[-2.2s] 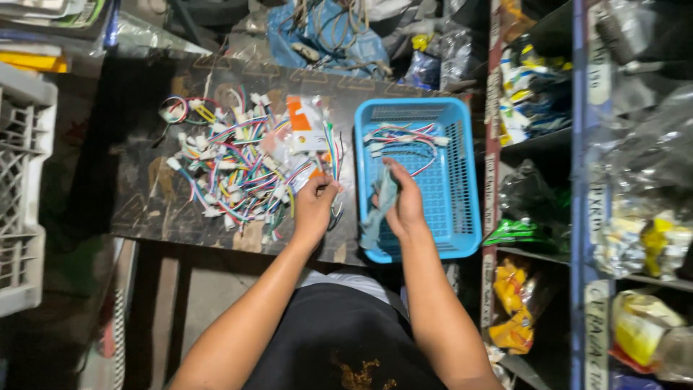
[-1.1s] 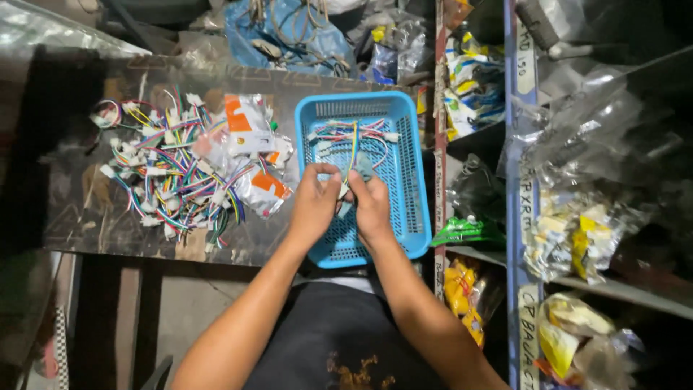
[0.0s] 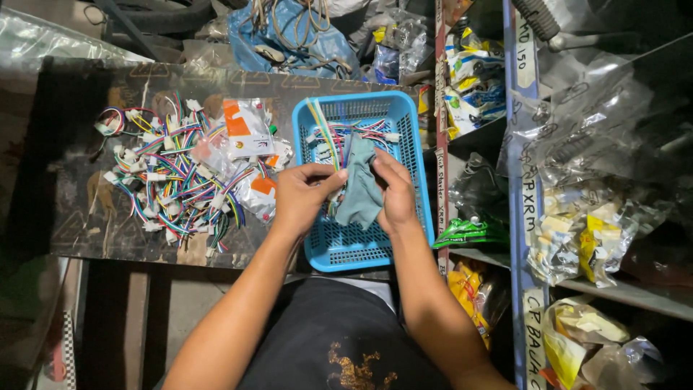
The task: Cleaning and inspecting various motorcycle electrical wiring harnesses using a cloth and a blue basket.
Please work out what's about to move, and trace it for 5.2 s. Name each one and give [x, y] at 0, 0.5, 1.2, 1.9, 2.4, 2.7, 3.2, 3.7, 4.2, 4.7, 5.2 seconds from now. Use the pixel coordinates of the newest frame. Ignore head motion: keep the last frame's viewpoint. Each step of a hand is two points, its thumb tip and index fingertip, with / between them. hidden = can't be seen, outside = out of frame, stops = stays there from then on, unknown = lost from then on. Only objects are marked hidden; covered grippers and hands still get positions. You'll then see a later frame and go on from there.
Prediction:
grey-green cleaning cloth: [360, 184] [360, 188] [350, 180] [405, 161] [370, 175] [374, 170] [411, 167] [368, 170] [382, 171] [373, 172] [425, 164]
multicoloured wiring harness with central white connector: [339, 178] [334, 184] [338, 170] [368, 186] [354, 165] [360, 178] [340, 172] [352, 173] [354, 179] [354, 180] [367, 187]
left hand: [344, 175]/[340, 174] [331, 167]/[340, 169] [334, 166]/[328, 150] [379, 185]/[365, 178] [351, 172]/[354, 173] [361, 188]/[358, 177] [340, 176]/[347, 170] [351, 176]/[354, 171] [349, 180]/[357, 181] [357, 184]/[355, 175] [369, 192]/[371, 189]
right hand: [381, 158]/[366, 147] [373, 164]/[361, 151] [356, 170]/[346, 165] [403, 149]/[394, 149] [383, 160]/[373, 155] [370, 172]/[361, 170] [429, 145]/[418, 141] [368, 169]/[361, 165] [382, 165]/[376, 166] [366, 175]/[361, 170] [438, 143]/[441, 130]

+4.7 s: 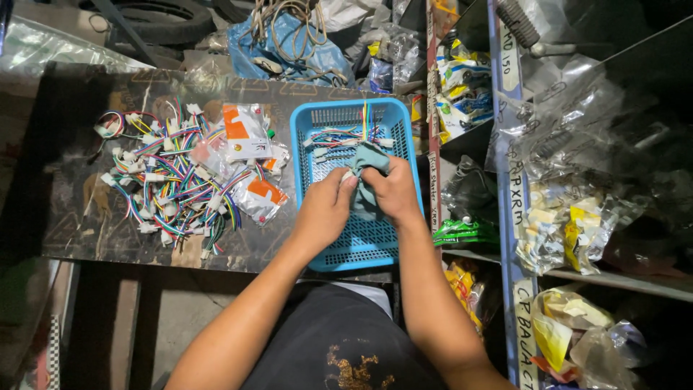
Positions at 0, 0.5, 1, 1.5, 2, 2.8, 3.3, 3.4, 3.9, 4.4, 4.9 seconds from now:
grey-green cleaning cloth: [368, 168] [417, 162] [369, 175] [419, 162] [371, 175] [392, 178] [359, 195] [363, 189] [375, 187] [373, 177] [396, 155]
multicoloured wiring harness with central white connector: [350, 175] [363, 181] [351, 176] [361, 187] [356, 177] [328, 169] [333, 177] [339, 183] [359, 180] [360, 169] [363, 170]
left hand: [354, 178]/[351, 170] [365, 186]/[366, 184] [360, 181]/[354, 173] [365, 194]/[364, 185] [359, 185]/[355, 183] [335, 178]/[326, 164] [339, 189]/[335, 169] [348, 193]/[345, 173] [368, 169]/[346, 156] [362, 169]/[357, 174] [360, 168]/[361, 176]
right hand: [362, 171]/[356, 167] [430, 141]/[433, 129] [369, 168]/[360, 164] [433, 142]/[431, 139] [373, 161]/[364, 160] [409, 157]/[393, 158] [363, 175]/[354, 172] [361, 178]/[353, 172] [375, 169]/[366, 166] [369, 162]/[364, 156] [409, 129]/[405, 123]

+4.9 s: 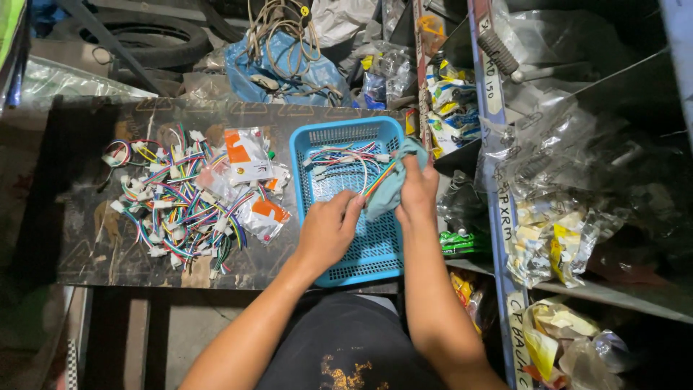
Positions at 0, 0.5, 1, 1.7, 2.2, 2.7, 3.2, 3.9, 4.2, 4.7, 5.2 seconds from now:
grey-green cleaning cloth: [394, 179] [364, 202] [355, 198] [356, 198] [397, 184] [370, 181] [339, 171] [396, 168] [331, 179] [377, 172] [338, 193]
multicoloured wiring harness with central white connector: [363, 196] [348, 190] [340, 192] [334, 188] [360, 203] [347, 190] [347, 189] [358, 200] [340, 192] [331, 207] [308, 194]
left hand: [361, 199]/[362, 204] [344, 189]/[346, 192] [339, 191]/[336, 186] [322, 183]/[328, 187] [352, 201]/[354, 207] [339, 185]/[349, 194] [340, 189]/[346, 189] [336, 210]/[342, 214] [329, 196]/[332, 198] [308, 211]/[310, 223] [295, 198]/[294, 190]
right hand: [405, 154]/[401, 148] [369, 190]/[360, 182] [352, 190]/[348, 176] [377, 181]/[366, 175] [410, 164]/[400, 160] [378, 175]/[361, 163] [365, 185]/[354, 176] [412, 176]/[408, 175] [354, 191]/[347, 176] [387, 171]/[379, 169] [324, 196]/[320, 190]

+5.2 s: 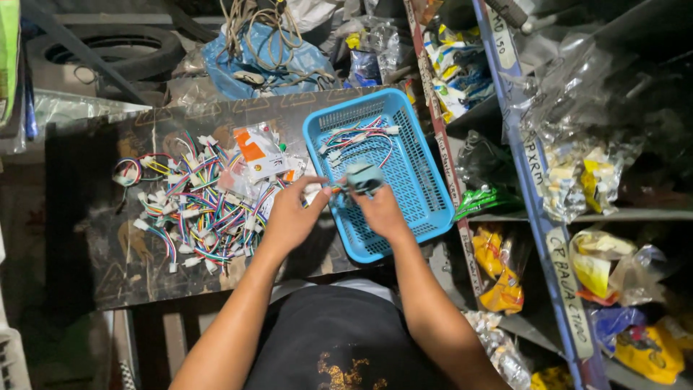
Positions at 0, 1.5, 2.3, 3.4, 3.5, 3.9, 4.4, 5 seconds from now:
grey-green cleaning cloth: [364, 179] [430, 158] [278, 205] [355, 181] [356, 174] [409, 158] [380, 182] [357, 175]
multicoloured wiring harness with central white connector: [328, 186] [347, 147] stops
red, white and blue wiring harness: hidden [269, 208] [242, 216] [351, 179] [361, 174] [374, 176] [376, 172] [358, 167]
left hand: [329, 191]/[323, 184] [358, 178]/[363, 181] [243, 223]/[238, 212] [358, 186]/[341, 173] [362, 186]/[347, 175] [380, 183]/[360, 177] [380, 178]/[368, 166] [356, 175]/[347, 169]
right hand: [352, 185]/[346, 179] [426, 152]/[421, 143] [295, 207]/[307, 211] [357, 176]/[374, 152] [365, 172]/[384, 149] [419, 145]/[423, 136] [382, 170]/[386, 145] [365, 173]/[361, 151]

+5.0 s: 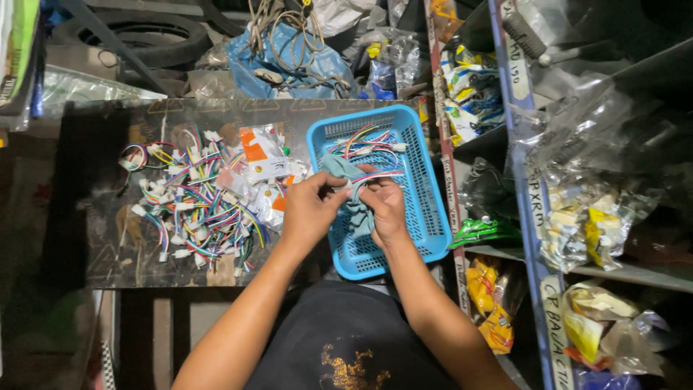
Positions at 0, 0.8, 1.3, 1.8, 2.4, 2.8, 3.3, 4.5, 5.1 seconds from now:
grey-green cleaning cloth: [352, 191] [399, 175] [350, 194] [367, 189] [401, 174] [351, 191] [390, 172] [373, 197] [368, 207]
red, white and blue wiring harness: [353, 183] [324, 184] [348, 190] [366, 186] [339, 183] [349, 187] [327, 178] [338, 180] [358, 176]
left hand: [349, 192]/[341, 184] [317, 195]/[310, 191] [344, 196]/[339, 187] [366, 194]/[360, 193] [348, 186]/[338, 180] [349, 194]/[340, 192] [319, 184]/[323, 190] [337, 179]/[339, 177] [353, 187]/[348, 186]
right hand: [359, 190]/[359, 166] [418, 166]/[430, 164] [354, 185]/[364, 160] [371, 183]/[391, 168] [409, 163]/[420, 152] [359, 178]/[379, 169] [412, 156]/[416, 156] [384, 169]/[381, 169] [378, 177]/[366, 178]

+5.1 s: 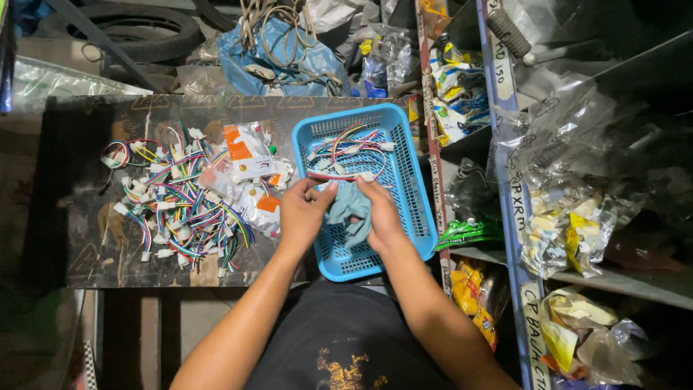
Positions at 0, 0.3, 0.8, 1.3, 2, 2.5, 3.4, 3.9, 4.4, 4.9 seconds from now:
grey-green cleaning cloth: [350, 209] [351, 185] [272, 210] [247, 236] [291, 211] [328, 210] [313, 235] [309, 232] [340, 220] [323, 199]
red, white and blue wiring harness: [344, 177] [365, 157] stops
yellow, green and blue wiring harness: hidden hidden hidden [223, 217] [251, 199] [326, 199] [315, 233] [317, 223] [256, 184] [313, 169]
left hand: [334, 188]/[330, 187] [327, 198]/[332, 193] [257, 206]/[259, 200] [225, 221]/[231, 207] [251, 205]/[255, 203] [324, 214]/[319, 215] [313, 200]/[304, 205] [305, 186]/[305, 191] [244, 159]/[254, 166] [295, 169]/[303, 168]
right hand: [361, 179]/[349, 180] [371, 162]/[355, 165] [281, 196]/[274, 190] [238, 221]/[237, 215] [298, 189]/[288, 188] [331, 207]/[332, 198] [316, 218]/[317, 217] [312, 207]/[318, 216] [344, 201]/[345, 203] [336, 178]/[328, 169]

